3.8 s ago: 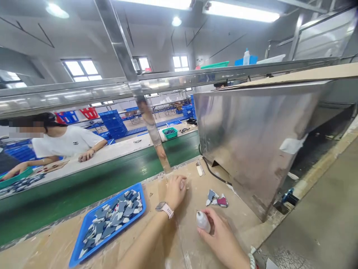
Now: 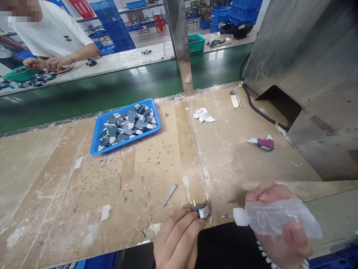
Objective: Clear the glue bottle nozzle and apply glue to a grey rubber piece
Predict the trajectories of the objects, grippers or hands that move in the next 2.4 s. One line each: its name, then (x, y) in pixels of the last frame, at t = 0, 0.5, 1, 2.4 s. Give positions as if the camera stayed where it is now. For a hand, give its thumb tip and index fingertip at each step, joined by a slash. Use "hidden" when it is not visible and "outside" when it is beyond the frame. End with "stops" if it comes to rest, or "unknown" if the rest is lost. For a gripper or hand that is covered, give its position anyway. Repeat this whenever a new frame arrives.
translucent glue bottle with needle nozzle: (277, 217) (258, 232) (260, 236) (254, 214)
grey rubber piece with white end: (202, 212) (202, 213) (202, 214) (202, 203)
left hand: (195, 221)/(204, 223) (196, 222)/(205, 225) (196, 221)/(205, 225) (195, 210)/(198, 216)
right hand: (284, 220)/(262, 202) (270, 266)/(243, 218) (286, 268)/(249, 219) (236, 218)/(239, 200)

